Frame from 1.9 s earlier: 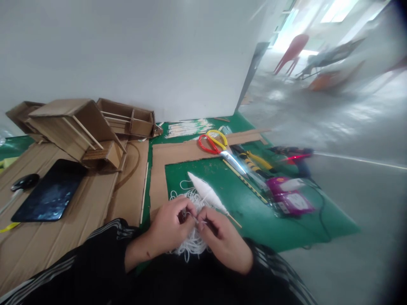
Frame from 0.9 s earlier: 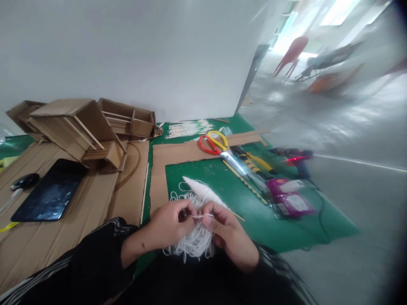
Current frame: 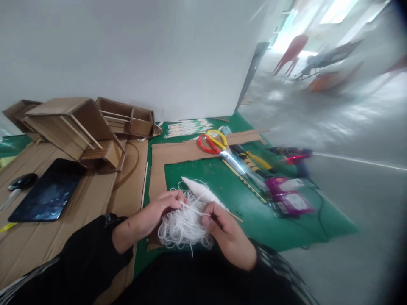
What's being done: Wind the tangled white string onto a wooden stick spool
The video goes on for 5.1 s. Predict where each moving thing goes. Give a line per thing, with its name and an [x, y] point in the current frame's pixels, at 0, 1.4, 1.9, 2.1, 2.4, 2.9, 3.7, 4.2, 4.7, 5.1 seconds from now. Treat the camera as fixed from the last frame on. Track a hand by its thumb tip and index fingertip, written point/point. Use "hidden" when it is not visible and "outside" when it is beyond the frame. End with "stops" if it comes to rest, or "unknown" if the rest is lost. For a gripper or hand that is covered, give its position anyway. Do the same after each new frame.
tangled white string: [185, 225] [190, 229] [190, 230] [193, 228] [195, 228] [196, 225] [192, 224] stops
wooden stick spool wound with white string: [203, 193] [203, 193] [203, 193] [203, 193] [206, 193] [221, 196] [222, 205] [221, 203] [218, 206] [214, 203]
left hand: [183, 206]/[181, 207] [190, 212]/[201, 207] [197, 211]/[194, 213] [196, 210]/[194, 214] [193, 205]/[192, 212] [185, 204]/[188, 207] [186, 202]/[185, 201] [184, 199]/[182, 201] [187, 202]/[189, 201] [180, 191]/[179, 189]
right hand: [203, 215]/[207, 224] [201, 213]/[203, 222] [202, 215]/[202, 222] [221, 214]/[216, 208] [236, 211]/[230, 208] [258, 203]/[252, 203] [257, 202]/[251, 207] [257, 201]/[252, 205] [253, 203]/[248, 207] [250, 202]/[245, 206]

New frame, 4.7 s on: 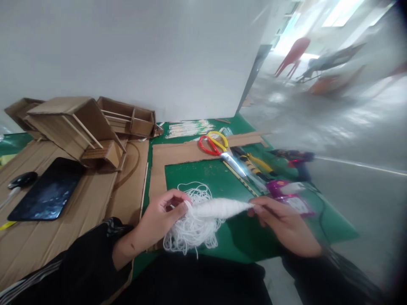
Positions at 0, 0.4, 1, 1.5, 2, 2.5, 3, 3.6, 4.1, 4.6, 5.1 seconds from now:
tangled white string: [192, 227] [190, 225] [195, 229] [197, 228] [196, 230] [192, 245] [188, 242] [193, 242] [194, 245] [189, 245] [196, 197]
wooden stick spool wound with white string: [219, 208] [215, 205] [209, 206] [205, 209] [203, 210] [199, 210] [203, 194] [189, 194] [179, 188] [168, 197] [133, 181]
left hand: [188, 204]/[189, 203] [181, 192]/[180, 191] [195, 217]/[188, 188] [180, 215]/[194, 210] [189, 211]/[191, 205] [167, 183]/[187, 193] [189, 205]/[193, 208] [190, 218]/[206, 203] [189, 216]/[196, 209] [186, 207]/[184, 195] [157, 180]/[157, 167]
right hand: [254, 206]/[248, 210] [251, 205]/[245, 208] [245, 208]/[240, 211] [239, 211]/[233, 214] [240, 213]/[233, 217] [237, 213]/[229, 214] [239, 213]/[233, 207] [224, 220]/[213, 213] [211, 207]/[202, 205] [204, 214]/[195, 218] [235, 168]/[231, 168]

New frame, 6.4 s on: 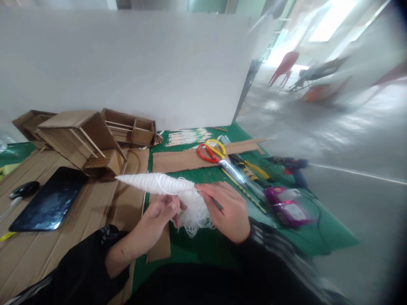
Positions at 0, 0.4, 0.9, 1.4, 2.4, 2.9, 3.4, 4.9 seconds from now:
wooden stick spool wound with white string: [158, 184] [153, 191] [185, 168] [188, 178] [197, 191] [222, 191] [220, 202] [220, 202]
left hand: [179, 201]/[184, 206] [180, 207]/[188, 210] [172, 202]/[169, 234] [180, 208]/[177, 239] [184, 216]/[185, 207] [180, 215]/[187, 216] [184, 219]/[193, 219] [176, 214]/[182, 219]
right hand: [203, 193]/[194, 190] [202, 197]/[192, 195] [226, 188]/[219, 181] [232, 196]/[224, 193] [242, 201]/[233, 215] [261, 208]/[251, 218] [256, 218]/[256, 213] [205, 228]/[198, 228]

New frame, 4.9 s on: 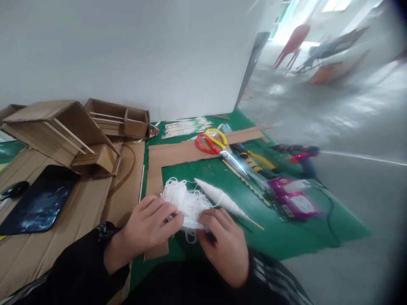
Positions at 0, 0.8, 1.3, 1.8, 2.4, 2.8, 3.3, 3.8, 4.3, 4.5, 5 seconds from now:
tangled white string: [188, 208] [189, 205] [190, 209] [191, 209] [194, 212] [195, 213] [196, 215] [196, 223] [194, 228] [194, 232] [193, 236]
left hand: [172, 211]/[179, 217] [178, 221]/[185, 220] [180, 220]/[184, 221] [185, 219]/[185, 215] [181, 213]/[187, 213] [181, 215]/[192, 218] [189, 224]/[193, 221] [194, 209]/[197, 213] [195, 206]/[195, 207] [196, 206]/[200, 205] [197, 205]/[198, 208]
right hand: [204, 225]/[197, 225] [198, 228]/[190, 224] [207, 229]/[199, 233] [210, 230]/[199, 233] [206, 233]/[201, 237] [205, 233]/[200, 237] [208, 232]/[204, 235] [207, 218]/[207, 222] [211, 215]/[210, 217] [211, 215]/[211, 218] [244, 214]/[243, 204]

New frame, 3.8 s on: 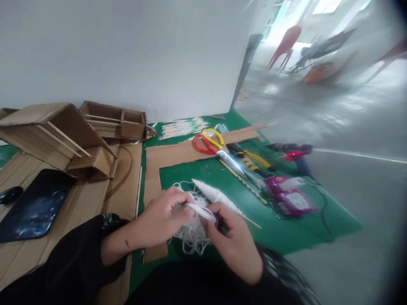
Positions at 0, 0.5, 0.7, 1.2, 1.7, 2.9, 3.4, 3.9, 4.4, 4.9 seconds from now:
tangled white string: [194, 224] [192, 228] [193, 232] [192, 236] [190, 236] [179, 266] [177, 243] [191, 230] stops
wooden stick spool wound with white string: [217, 197] [217, 197] [217, 197] [217, 197] [218, 198] [200, 232] [197, 220] [192, 211] [192, 214] [180, 215]
left hand: [192, 209]/[195, 213] [192, 207]/[193, 207] [194, 206]/[198, 205] [194, 205]/[196, 209] [188, 201]/[194, 205] [201, 223]/[187, 225] [187, 207]/[170, 197] [192, 215]/[200, 203] [181, 217]/[206, 207] [189, 222]/[198, 205]
right hand: [205, 218]/[205, 222] [209, 215]/[208, 216] [208, 215]/[209, 218] [241, 213]/[240, 203] [250, 215]/[241, 212] [235, 222]/[236, 234] [232, 217]/[232, 231] [229, 214]/[226, 227] [227, 216]/[225, 230] [200, 216]/[204, 205]

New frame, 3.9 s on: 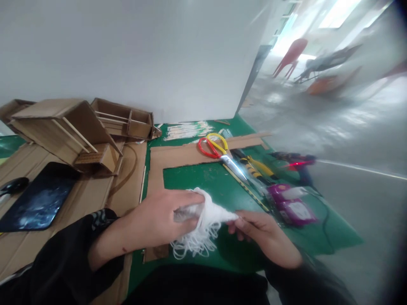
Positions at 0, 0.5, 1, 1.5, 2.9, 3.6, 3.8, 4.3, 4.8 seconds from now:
tangled white string: [196, 232] [195, 235] [194, 234] [206, 222] [214, 206] [212, 197] [213, 197] [218, 192] [220, 191]
wooden stick spool wound with white string: [205, 213] [205, 215] [192, 217] [172, 205] hidden [164, 220] [168, 216] [174, 223] [177, 224]
left hand: [198, 217]/[205, 206] [186, 219]/[211, 210] [193, 224]/[202, 207] [170, 212]/[183, 194] unknown
right hand: [233, 219]/[229, 232] [231, 221]/[227, 234] [205, 219]/[208, 208] [235, 199]/[234, 206] [214, 199]/[211, 207] [217, 214]/[210, 216] [218, 209]/[212, 212] [199, 216]/[192, 218] [201, 211]/[197, 217]

